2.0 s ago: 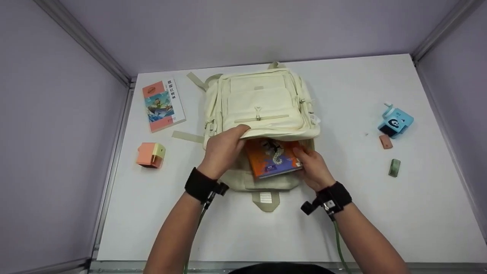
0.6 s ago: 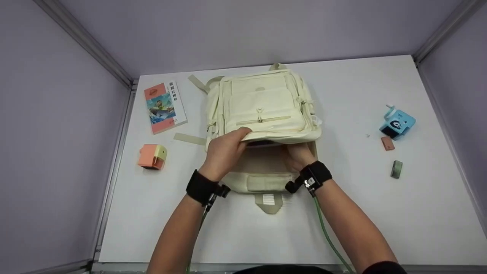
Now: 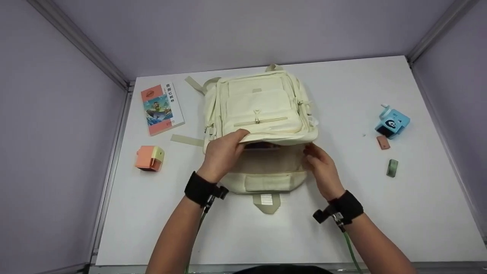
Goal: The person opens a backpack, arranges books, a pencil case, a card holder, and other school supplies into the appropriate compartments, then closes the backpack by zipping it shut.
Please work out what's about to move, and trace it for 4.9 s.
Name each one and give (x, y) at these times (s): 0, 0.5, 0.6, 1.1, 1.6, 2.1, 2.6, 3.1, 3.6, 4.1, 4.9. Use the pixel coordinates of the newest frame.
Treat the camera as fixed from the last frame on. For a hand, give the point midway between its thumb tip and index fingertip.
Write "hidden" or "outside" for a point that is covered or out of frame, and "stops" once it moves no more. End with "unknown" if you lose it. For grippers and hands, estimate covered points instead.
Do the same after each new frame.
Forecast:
cream backpack: (259, 131) (259, 132) (259, 131) (261, 132) (270, 135) stops
pink and white illustrated book: (162, 109) (162, 109) (162, 109) (162, 109) (162, 109) (162, 109) (163, 107) (174, 109) (189, 116) (189, 128) (192, 134)
left hand: (249, 138) (250, 139) (250, 140) (252, 140) (257, 138) (197, 119) (189, 123) (199, 128) (210, 140) (211, 158) (189, 147)
right hand: (310, 146) (296, 138) (289, 139) (288, 141) (295, 141) (302, 144) (301, 146) stops

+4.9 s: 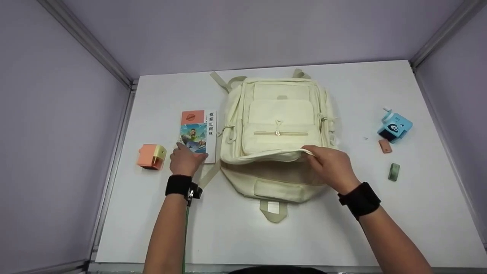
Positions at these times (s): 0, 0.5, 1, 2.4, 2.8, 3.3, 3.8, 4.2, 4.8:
pink and white illustrated book: (198, 136) (200, 137) (193, 139) (247, 177) (270, 155) (276, 152) (275, 153) (280, 151) hidden
left hand: (193, 148) (187, 148) (181, 148) (226, 174) (253, 147) (264, 145) (276, 164) (280, 155) (291, 174)
right hand: (304, 151) (304, 149) (305, 139) (305, 124) (305, 125) (304, 127) (304, 128) (305, 133) (300, 152)

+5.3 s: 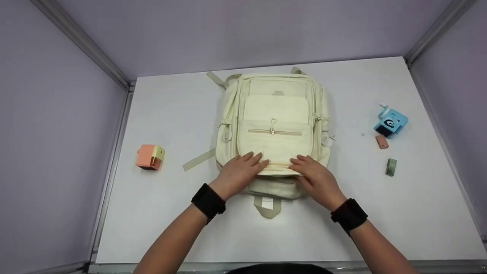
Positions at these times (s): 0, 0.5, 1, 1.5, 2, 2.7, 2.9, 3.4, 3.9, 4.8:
left hand: (262, 165) (263, 173) (273, 175) (310, 173) (309, 165) (304, 161) (304, 162) (304, 162) (311, 167) (311, 168)
right hand: (293, 169) (291, 177) (331, 138) (328, 135) (325, 132) (326, 133) (328, 136) (330, 147) (328, 150) (329, 162)

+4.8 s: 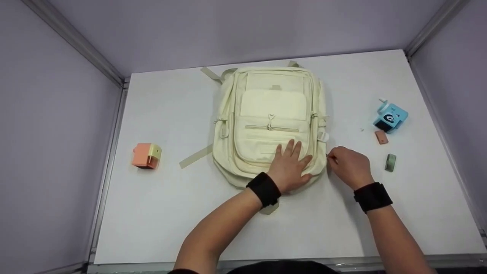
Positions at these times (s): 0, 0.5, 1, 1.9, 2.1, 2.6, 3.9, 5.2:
left hand: (311, 164) (311, 164) (292, 173) (284, 163) (285, 163) (285, 163) (274, 163) (299, 151)
right hand: (328, 158) (328, 167) (327, 164) (329, 167) (328, 170) (321, 178) (316, 167) (329, 159)

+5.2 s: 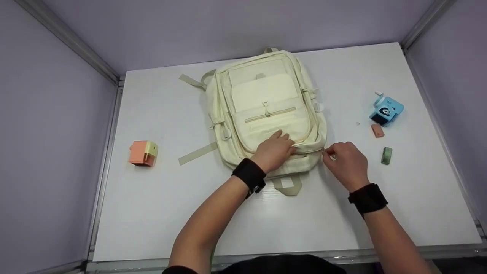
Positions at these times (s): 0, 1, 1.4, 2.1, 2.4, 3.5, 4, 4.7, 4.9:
left hand: (295, 146) (294, 147) (294, 147) (286, 152) (273, 154) (273, 150) (272, 153) (253, 155) (252, 151)
right hand: (325, 153) (306, 161) (305, 161) (305, 161) (305, 161) (291, 165) (278, 166) stops

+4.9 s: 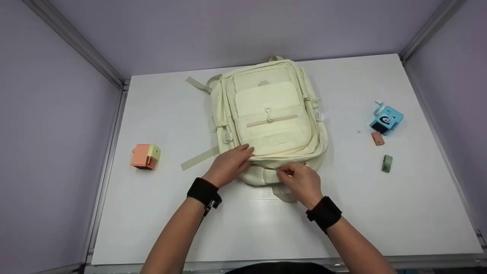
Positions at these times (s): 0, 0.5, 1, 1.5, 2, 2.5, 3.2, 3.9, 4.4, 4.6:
left hand: (253, 155) (253, 154) (254, 154) (251, 157) (255, 174) (257, 174) (254, 173) stops
right hand: (278, 171) (274, 171) (256, 172) (256, 172) (255, 172) (258, 175) (265, 161) stops

